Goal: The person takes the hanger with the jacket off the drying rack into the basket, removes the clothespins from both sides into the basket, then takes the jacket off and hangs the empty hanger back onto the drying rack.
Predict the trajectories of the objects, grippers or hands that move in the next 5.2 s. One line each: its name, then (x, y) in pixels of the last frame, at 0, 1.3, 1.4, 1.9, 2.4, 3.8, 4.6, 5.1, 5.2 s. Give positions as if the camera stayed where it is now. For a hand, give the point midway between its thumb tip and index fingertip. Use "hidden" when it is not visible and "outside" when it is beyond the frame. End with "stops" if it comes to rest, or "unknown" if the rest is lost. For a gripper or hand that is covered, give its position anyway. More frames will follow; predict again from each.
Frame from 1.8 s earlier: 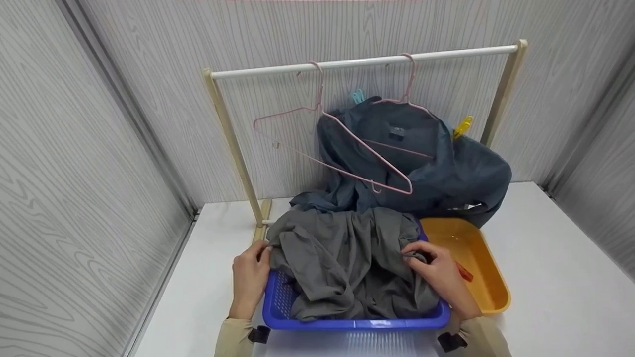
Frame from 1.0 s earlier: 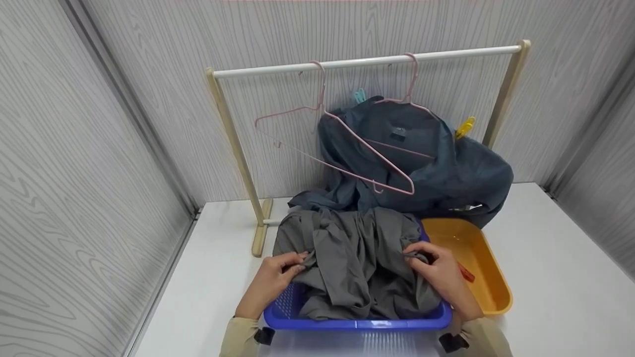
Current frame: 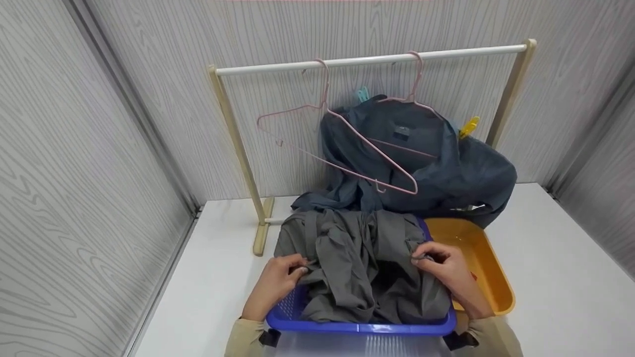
left hand: (304, 265) (304, 264) (304, 265) (303, 265) (305, 265) (297, 213) (300, 218) stops
right hand: (409, 253) (432, 252) (430, 257) (419, 273) (404, 266) (375, 210) (380, 213) (380, 215) (380, 219)

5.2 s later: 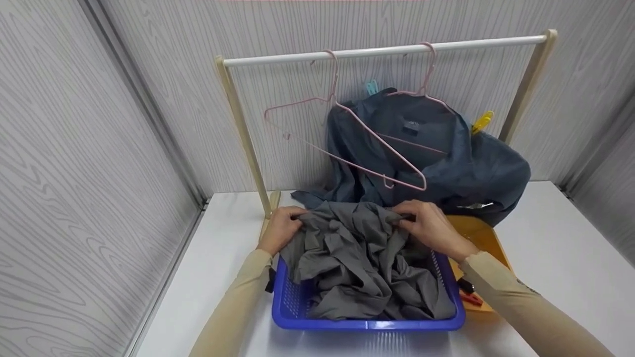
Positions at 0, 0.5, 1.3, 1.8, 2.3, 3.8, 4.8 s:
gray garment: (362, 260) (360, 263) (360, 263) (362, 270) (364, 273) (360, 258) (361, 258)
left hand: (302, 213) (302, 214) (297, 209) (296, 222) (300, 240) (299, 228) (297, 238)
right hand: (387, 215) (393, 236) (399, 233) (399, 242) (402, 250) (400, 243) (407, 247)

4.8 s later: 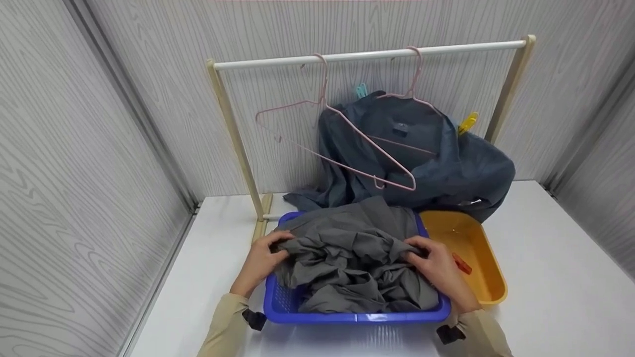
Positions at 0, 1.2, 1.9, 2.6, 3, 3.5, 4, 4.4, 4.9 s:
gray garment: (353, 258) (355, 260) (353, 261) (353, 259) (356, 257) (354, 259) (351, 263) (349, 265) (349, 272)
left hand: (290, 239) (290, 260) (277, 245) (283, 242) (301, 251) (304, 256) (302, 256) stops
right hand: (398, 246) (407, 258) (403, 253) (403, 228) (392, 223) (376, 244) (371, 252) (370, 252) (377, 258)

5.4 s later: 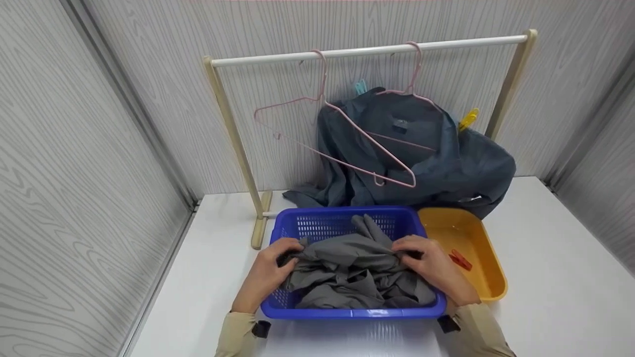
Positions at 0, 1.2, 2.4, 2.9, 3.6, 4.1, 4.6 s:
left hand: (298, 250) (299, 253) (234, 167) (242, 159) stops
right hand: (390, 249) (392, 244) (404, 240) (415, 230) (478, 140) (475, 135) (480, 129)

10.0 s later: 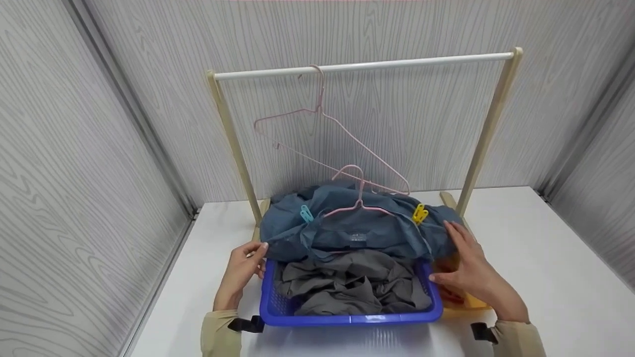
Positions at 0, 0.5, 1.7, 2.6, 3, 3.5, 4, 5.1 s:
dark blue jacket: (360, 228) (359, 230) (349, 226) (351, 238) (351, 239) (351, 241) (350, 245) (347, 241)
pink wire hanger: (359, 208) (360, 212) (338, 195) (347, 214) (348, 213) (349, 216) (350, 226) (345, 220)
teal clothespin: (307, 214) (306, 218) (283, 206) (295, 221) (297, 218) (297, 220) (301, 223) (296, 220)
yellow clothespin: (420, 214) (421, 219) (405, 199) (410, 220) (408, 221) (409, 226) (406, 234) (400, 226)
blue plastic basket: (350, 270) (350, 270) (350, 270) (350, 270) (350, 270) (350, 270) (347, 294) (349, 281)
left hand: (266, 243) (265, 247) (249, 240) (251, 254) (252, 255) (257, 258) (261, 268) (260, 259)
right hand: (433, 244) (432, 245) (444, 226) (446, 242) (445, 244) (432, 249) (428, 268) (426, 257)

